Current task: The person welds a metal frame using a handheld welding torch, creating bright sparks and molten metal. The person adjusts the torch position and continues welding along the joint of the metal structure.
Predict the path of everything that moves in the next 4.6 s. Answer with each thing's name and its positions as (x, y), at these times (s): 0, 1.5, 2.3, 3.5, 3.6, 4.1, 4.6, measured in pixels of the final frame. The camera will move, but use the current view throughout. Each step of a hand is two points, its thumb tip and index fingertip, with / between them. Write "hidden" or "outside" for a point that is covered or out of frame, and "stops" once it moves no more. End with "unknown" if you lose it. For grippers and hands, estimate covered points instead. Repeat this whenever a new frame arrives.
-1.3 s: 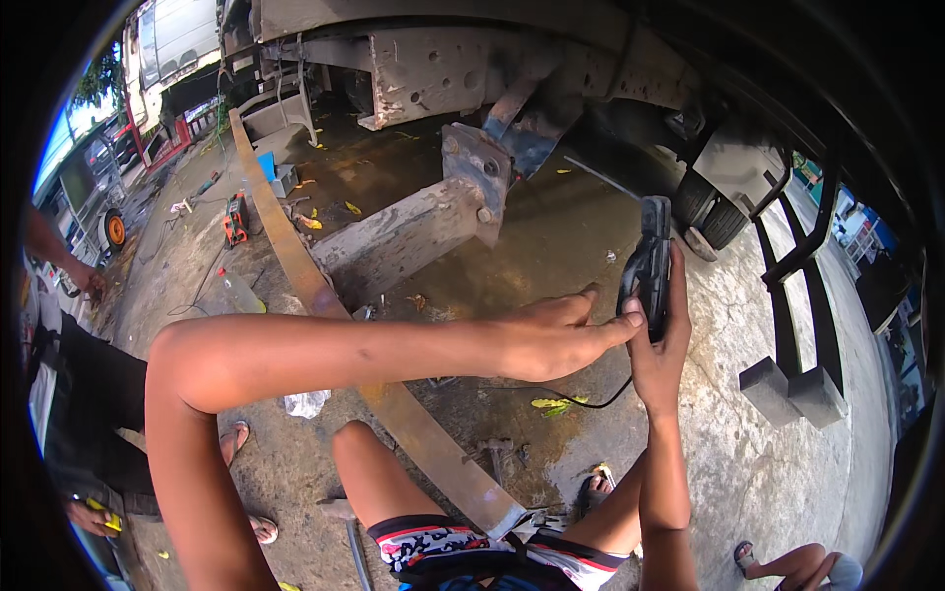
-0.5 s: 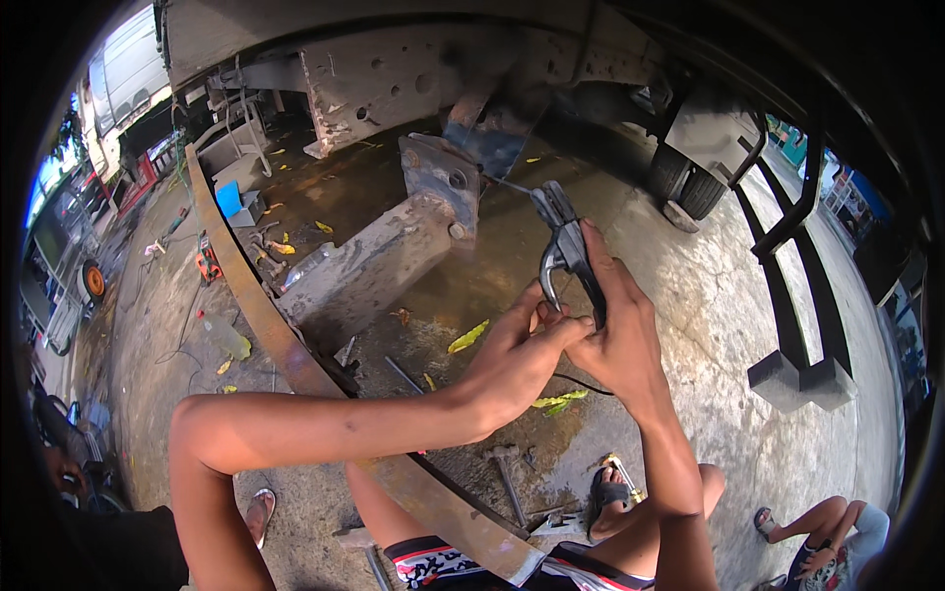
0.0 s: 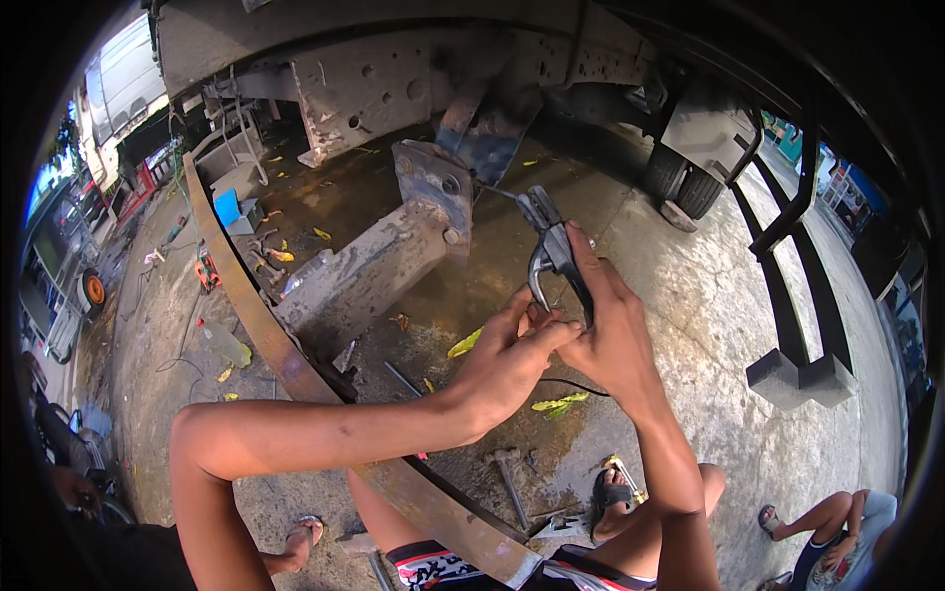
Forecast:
left hand: (578, 322)/(569, 310) (571, 318)/(552, 322) (571, 317)/(556, 313) (567, 312)/(554, 309) stops

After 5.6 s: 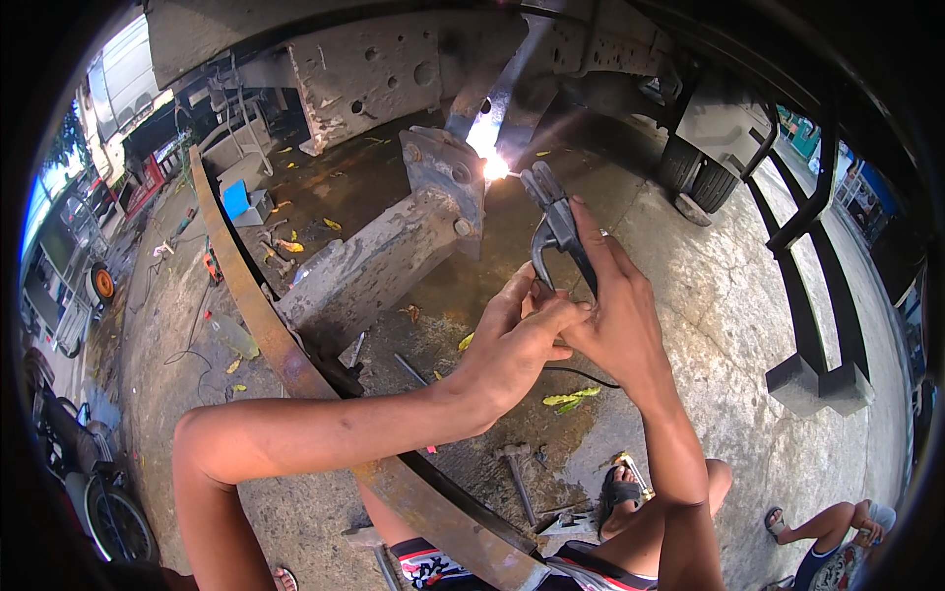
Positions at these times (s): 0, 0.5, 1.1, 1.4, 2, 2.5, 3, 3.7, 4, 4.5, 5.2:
left hand: (582, 302)/(570, 281) (580, 304)/(570, 290) (576, 307)/(563, 291) (575, 304)/(564, 287) (571, 304)/(561, 280) (573, 305)/(566, 288) (577, 304)/(569, 289) (583, 301)/(559, 302) (582, 298)/(557, 301) (573, 302)/(567, 285) (571, 300)/(558, 283)

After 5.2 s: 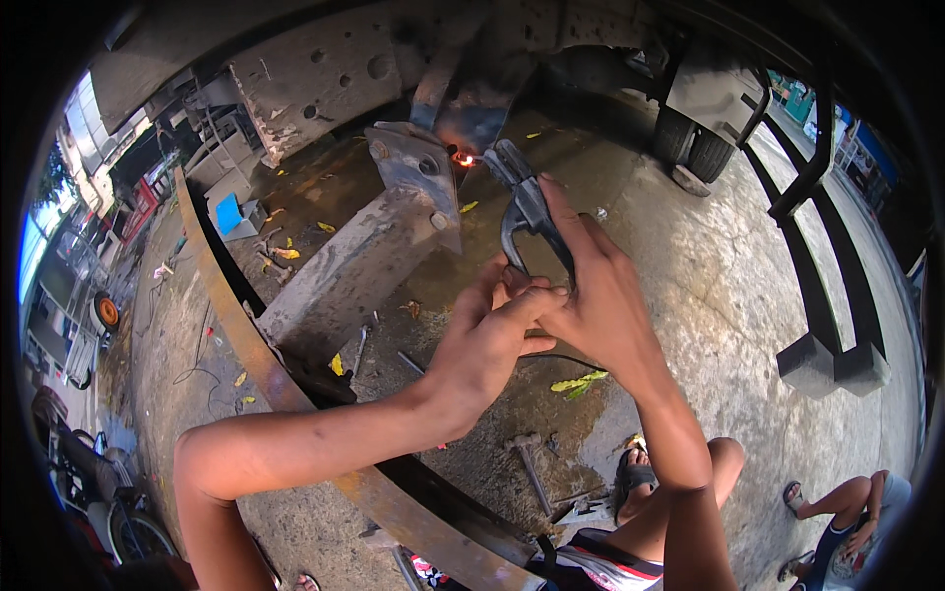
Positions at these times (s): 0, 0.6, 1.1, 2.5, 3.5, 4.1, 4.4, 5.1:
left hand: (555, 291)/(544, 272) (543, 284)/(537, 269) (544, 277)/(542, 269) (509, 236)/(540, 243) (498, 238)/(533, 249) stops
right hand: (525, 290)/(553, 176) (518, 286)/(548, 176) (520, 286)/(543, 179) (527, 277)/(555, 180) (516, 280)/(553, 175) stops

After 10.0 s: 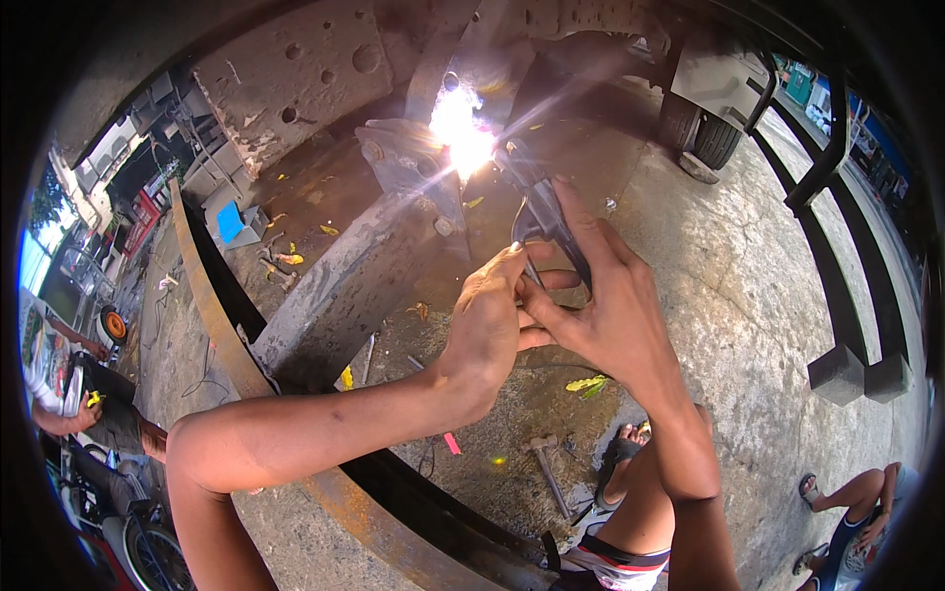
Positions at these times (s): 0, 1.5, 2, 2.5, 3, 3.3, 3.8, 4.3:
black welding electrode holder with rod: (543, 207) (540, 202) (539, 202) (535, 202) (537, 200) (531, 201) (528, 200) (524, 200)
left hand: (519, 251)/(550, 255) (508, 242)/(545, 254) (509, 239)/(545, 250) (505, 239)/(542, 252) (509, 237)/(544, 249) (502, 237)/(539, 248) (499, 236)/(533, 252) (494, 237)/(537, 248)
right hand: (533, 292)/(561, 184) (522, 286)/(559, 170) stops

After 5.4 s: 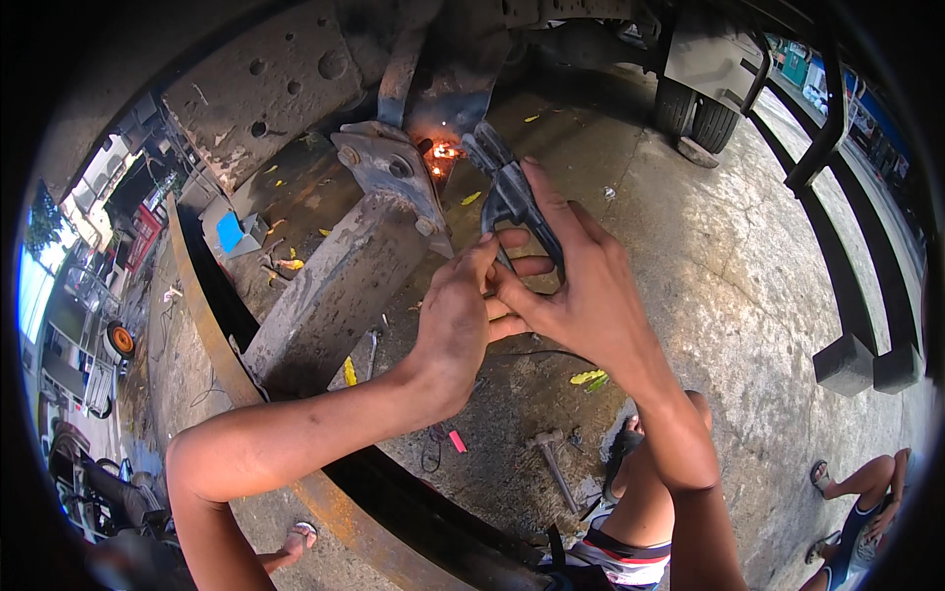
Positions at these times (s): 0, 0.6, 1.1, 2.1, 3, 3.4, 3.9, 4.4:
black welding electrode holder with rod: (512, 189) (504, 193) (494, 199) (517, 196) (520, 190) (513, 196) stops

